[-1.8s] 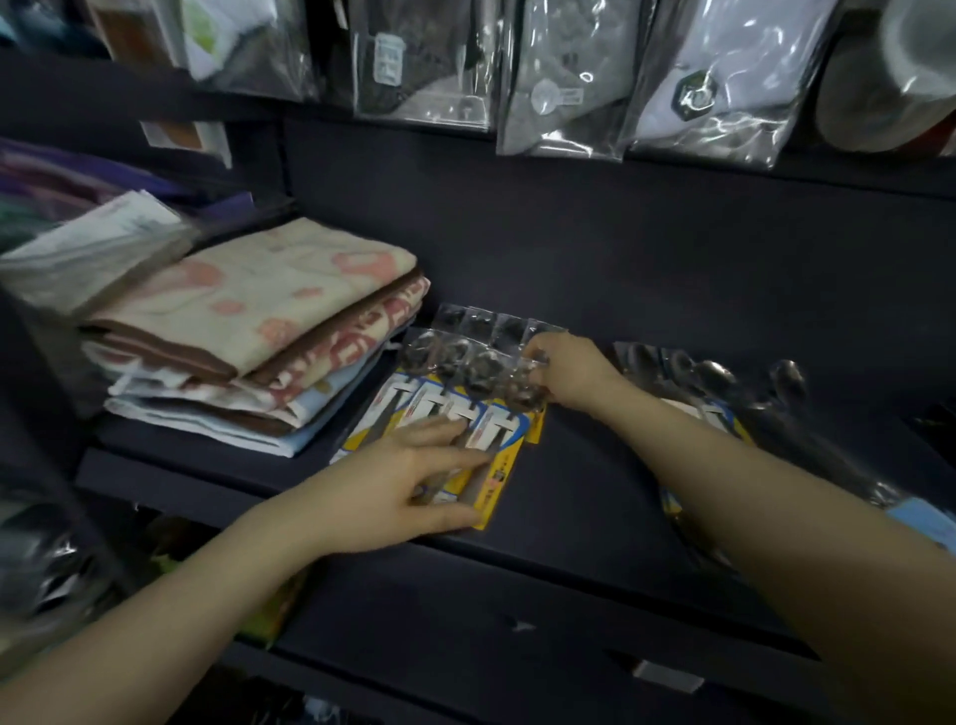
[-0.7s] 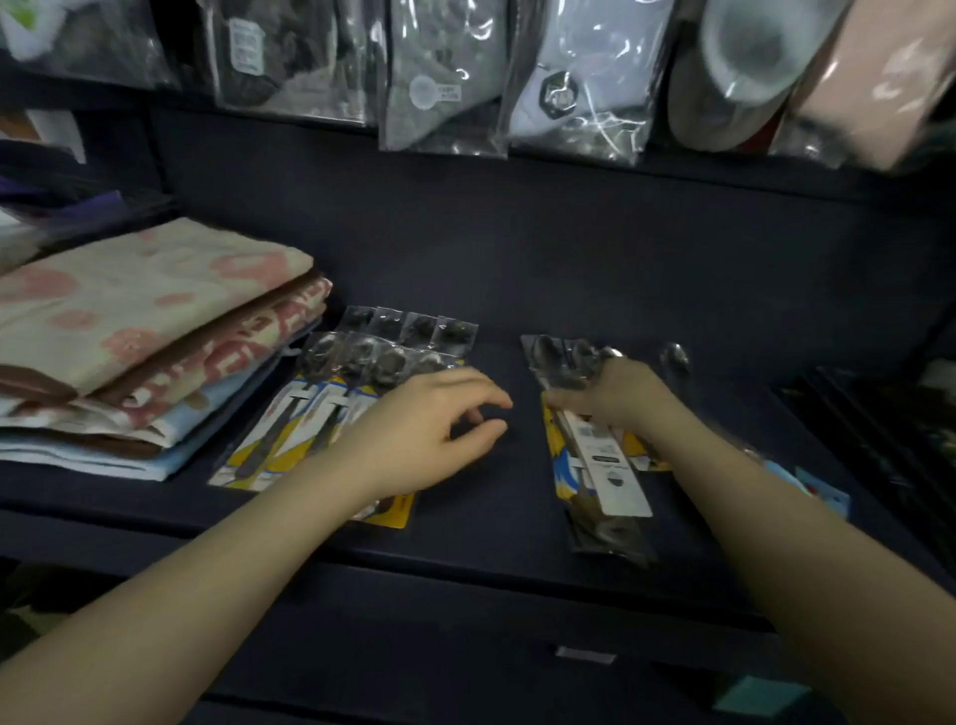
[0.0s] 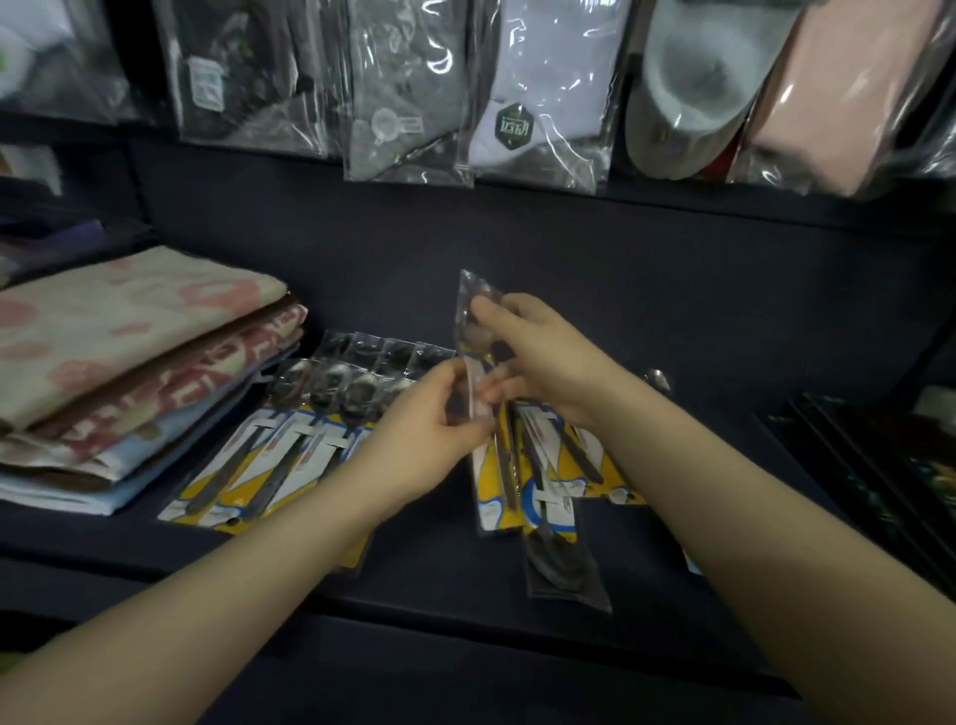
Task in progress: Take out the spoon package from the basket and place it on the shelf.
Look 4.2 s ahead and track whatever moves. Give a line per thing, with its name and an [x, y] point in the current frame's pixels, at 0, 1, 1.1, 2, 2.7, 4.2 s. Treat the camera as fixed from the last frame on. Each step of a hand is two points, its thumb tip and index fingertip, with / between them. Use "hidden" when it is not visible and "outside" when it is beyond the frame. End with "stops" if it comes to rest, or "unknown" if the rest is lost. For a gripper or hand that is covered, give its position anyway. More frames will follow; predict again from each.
spoon pack with yellow card: [490, 411] [438, 413] [435, 414] [438, 376] stops
spoon pack with yellow card: hidden hidden hidden [551, 424] [456, 361] [393, 475]
left hand: [500, 417]/[504, 375] [401, 497]/[429, 404] [402, 498]/[433, 410] [451, 452]/[466, 413] [457, 422]/[455, 385] [386, 553]/[415, 478]
right hand: [469, 306]/[476, 310] [474, 379]/[469, 374] [470, 381]/[465, 379] [523, 409]/[549, 392] [477, 284]/[482, 265] [528, 443]/[560, 471]

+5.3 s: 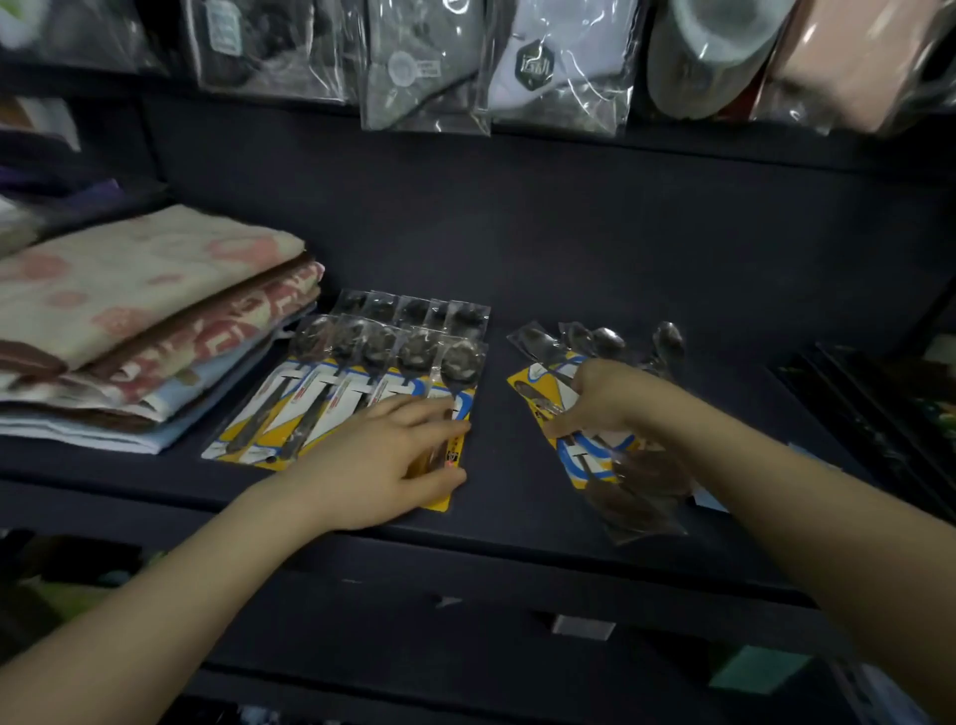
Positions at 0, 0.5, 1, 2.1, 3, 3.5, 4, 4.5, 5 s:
spoon pack with yellow card: [448, 419] [438, 444] [438, 444] [438, 445] [440, 448] [445, 427] [434, 427] [455, 412] [440, 428]
spoon pack with yellow card: [575, 396] [595, 270] [541, 325] [468, 327] stops
spoon pack with yellow card: hidden hidden hidden [581, 387] [571, 273] [505, 433] [468, 439] [498, 429] [489, 439]
spoon pack with yellow card: [586, 456] [586, 456] [586, 456] [586, 456] [586, 456] [573, 435] [561, 415] [571, 403] [563, 429]
left hand: [471, 482]/[477, 415] [534, 327]/[521, 364] [503, 381]/[491, 369] [509, 428]/[504, 381] [492, 397]/[503, 362] [441, 491]/[470, 400] [448, 498]/[486, 434] [479, 485]/[500, 417] [414, 472]/[414, 396]
right hand: [545, 433]/[577, 422] [549, 288]/[523, 267] [529, 301]/[541, 307] [551, 375]/[570, 371] [574, 254]/[580, 223] [515, 370]/[513, 372] [567, 427]/[588, 428] [576, 399]/[562, 382] [470, 348]/[472, 338]

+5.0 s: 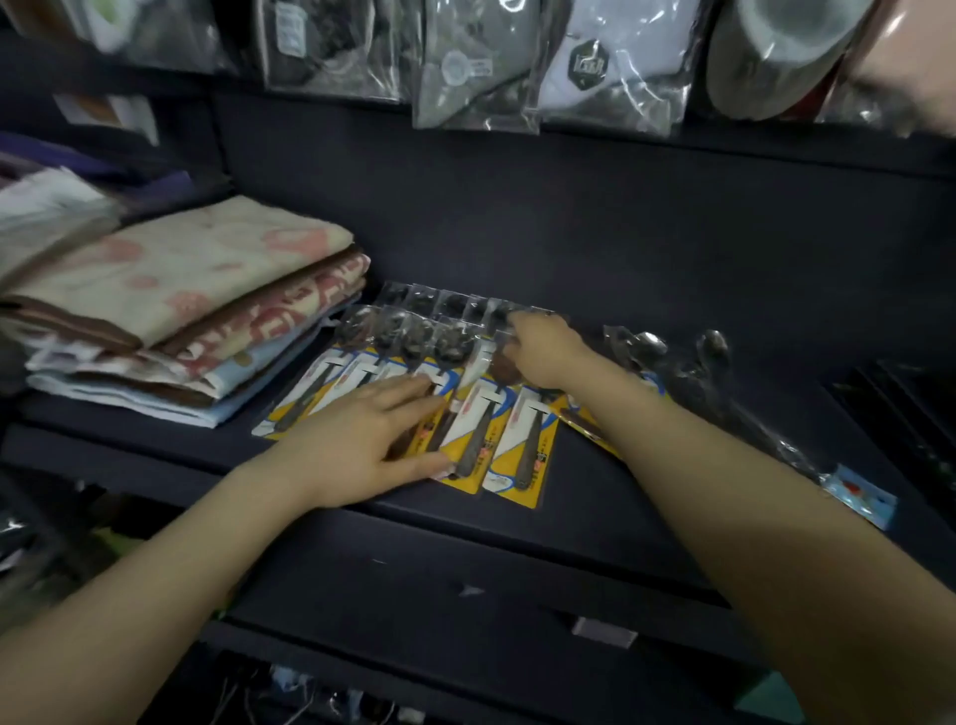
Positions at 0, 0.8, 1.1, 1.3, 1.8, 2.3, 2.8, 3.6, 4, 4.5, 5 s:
spoon pack with yellow card: [475, 422] [475, 422] [473, 425] [465, 398] [442, 396] [451, 391] [451, 391] hidden hidden hidden hidden
spoon pack with yellow card: [526, 433] [526, 433] [526, 433] [526, 433] [526, 433] [503, 412] [487, 419] [473, 441] stops
spoon pack with yellow card: [597, 433] [597, 433] [597, 433] [597, 433] [597, 433] [597, 433] [597, 433] [640, 273] [579, 375] [568, 373] [576, 381]
spoon pack with yellow card: hidden hidden hidden hidden hidden hidden hidden [710, 420] [710, 420] [663, 390] [657, 397]
left hand: [448, 464]/[451, 390] [413, 471]/[422, 422] [414, 474]/[425, 425] [432, 494]/[444, 398] [432, 474]/[428, 447] [490, 513]/[502, 453] [475, 498]/[487, 457] [577, 350]/[590, 392] [600, 399]/[599, 328] [591, 391]/[578, 358] [578, 450]/[549, 407]
right hand: [508, 345]/[510, 336] [457, 323]/[455, 329] [469, 333]/[483, 339] [494, 313]/[494, 329] [463, 334]/[476, 334] [525, 323]/[524, 335] [521, 365]/[544, 349] [656, 307]/[739, 231] [589, 339]/[576, 357] [650, 411]/[651, 406] [615, 397]/[650, 394]

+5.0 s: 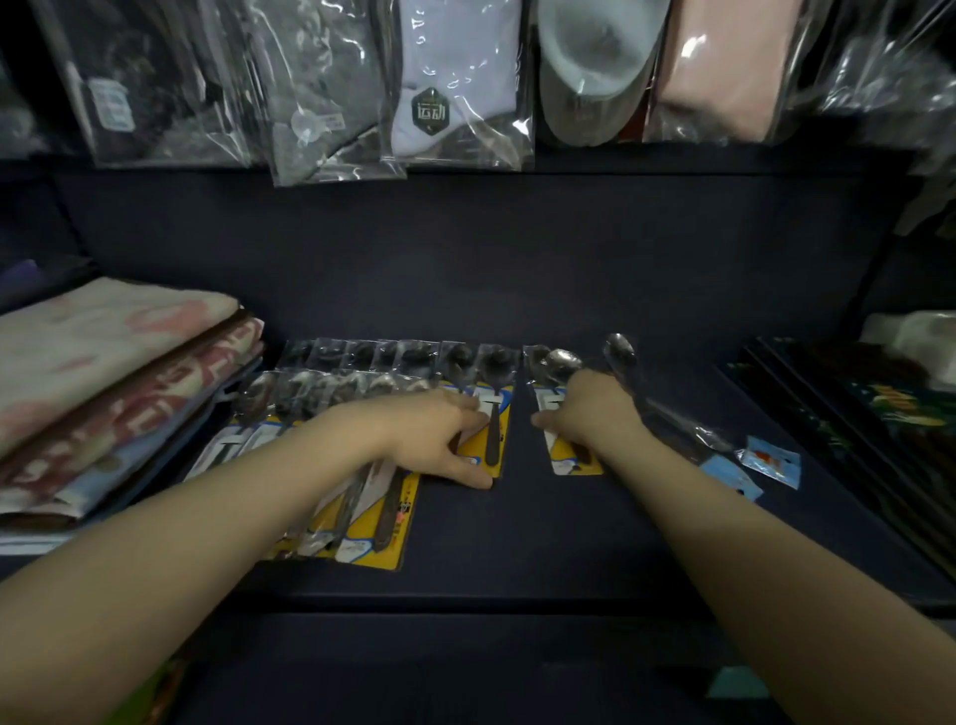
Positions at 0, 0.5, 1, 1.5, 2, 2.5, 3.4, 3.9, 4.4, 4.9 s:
spoon pack with yellow card: [562, 414] [543, 391] [440, 491] [427, 495] [442, 488] [462, 484] [458, 496] stops
long spoon in clear bag with blue tag: hidden hidden [629, 446] [629, 446] [628, 446] [608, 459] [517, 526] stops
long spoon in clear bag with blue tag: hidden hidden hidden hidden hidden hidden hidden [667, 436] [593, 396] [482, 448]
spoon in clear bag with blue tag: [695, 422] [695, 422] [695, 422] [695, 422] hidden hidden [675, 427] [751, 429] [693, 418] [666, 431]
left hand: [498, 482]/[469, 441] [503, 467]/[486, 407] [364, 569]/[413, 447] [384, 554]/[421, 448] [495, 535]/[501, 438] [494, 538]/[490, 428] [597, 414]/[591, 382] [683, 411]/[639, 403] [598, 362]/[604, 353] [486, 385]/[475, 368]
right hand: [533, 417]/[566, 407] [549, 374]/[559, 392] [441, 468]/[466, 465] [422, 461]/[441, 443] [577, 412]/[608, 410] [559, 425]/[577, 433] [643, 403]/[663, 412] [718, 385]/[713, 396] [653, 355]/[662, 383] [623, 381]/[623, 400]

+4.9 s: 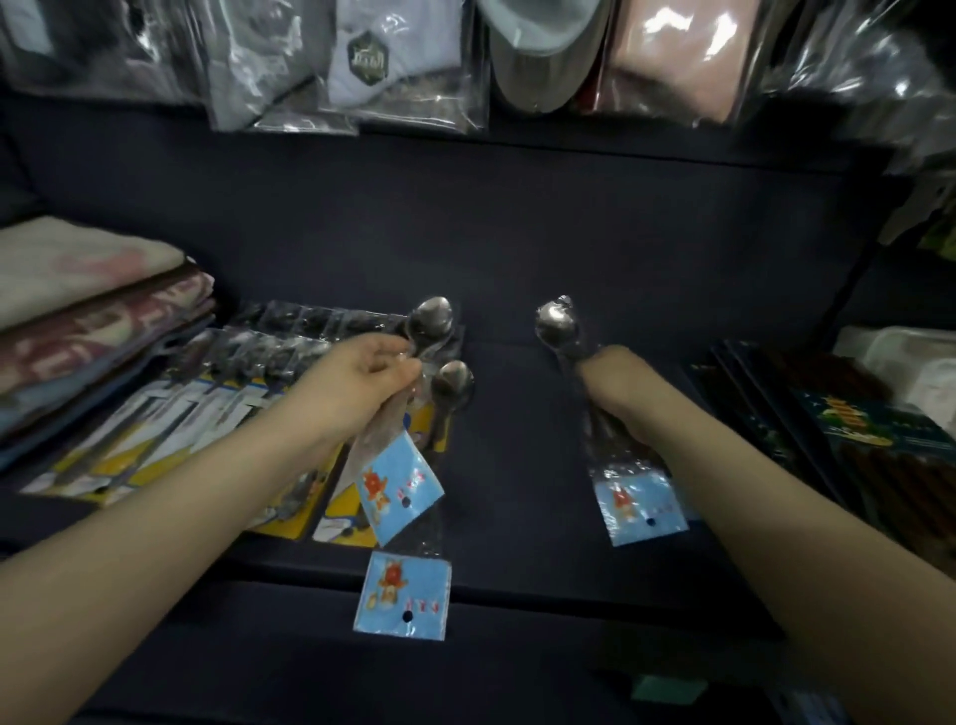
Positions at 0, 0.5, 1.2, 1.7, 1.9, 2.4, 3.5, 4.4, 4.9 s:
long spoon in clear bag with blue tag: [411, 426] [404, 441] [488, 480] [496, 479] [500, 483] [494, 485] [487, 508] stops
spoon in clear bag with blue tag: [605, 426] [506, 406] [491, 428] stops
spoon in clear bag with blue tag: hidden hidden hidden hidden hidden hidden [545, 414] [523, 425] [518, 420]
left hand: [419, 360]/[415, 343] [401, 376]/[408, 349] [466, 460]/[480, 431] [446, 455]/[463, 402] [458, 487]/[477, 417] [448, 484]/[458, 404] [480, 524]/[502, 403] [475, 503]/[498, 398] [475, 503]/[502, 420]
right hand: [573, 371]/[572, 391] [493, 373]/[501, 374] [506, 371]/[498, 373] [481, 377]/[483, 366] [476, 379]/[511, 349] [469, 446]/[476, 388] [537, 384]/[533, 379] [520, 379]/[518, 383] [511, 366]/[500, 369]

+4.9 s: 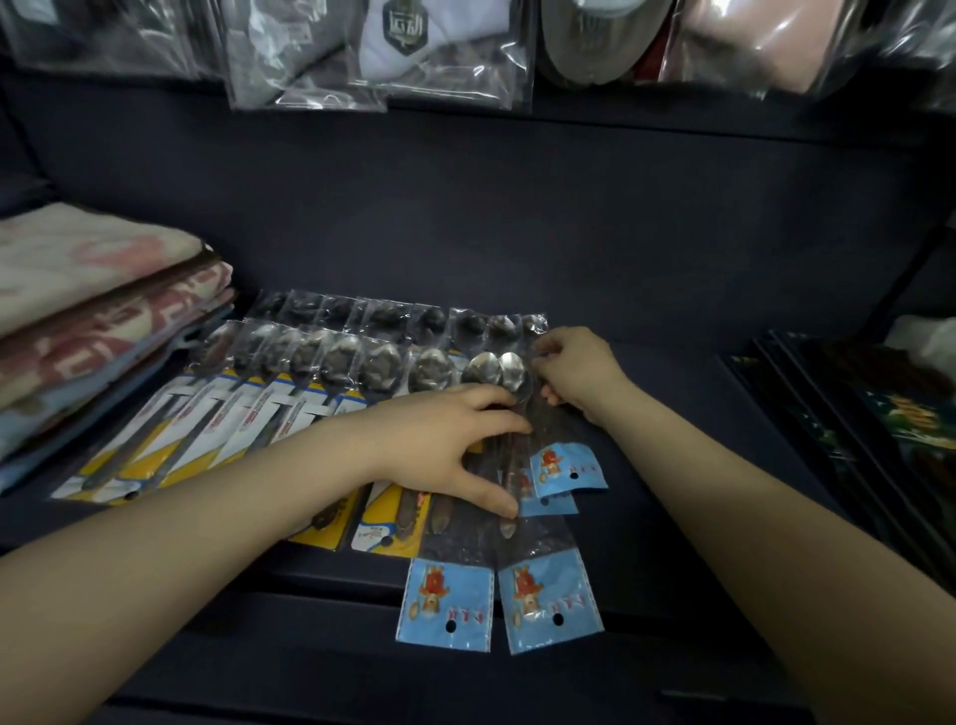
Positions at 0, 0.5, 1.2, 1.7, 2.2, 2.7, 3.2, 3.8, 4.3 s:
long spoon in clear bag with blue tag: [460, 511] [462, 509] [460, 506] [463, 483] stops
stack of brown chopstick packs: [874, 441] [874, 441] [874, 441] [874, 441] [874, 441] [937, 479] [870, 469] [850, 521] outside
left hand: [517, 509]/[540, 419] [481, 489]/[496, 400] [315, 545]/[390, 414] [165, 559]/[307, 449] [270, 485]/[353, 397] [782, 501]/[788, 431] [944, 474]/[856, 420] [914, 515]/[872, 486] outside/[867, 675]
right hand: [544, 359]/[531, 361] [526, 402]/[520, 381] [415, 466]/[418, 394] [294, 530]/[303, 443] [365, 429]/[404, 384] [948, 459]/outside [940, 467]/[955, 480] [941, 499]/[895, 478] outside

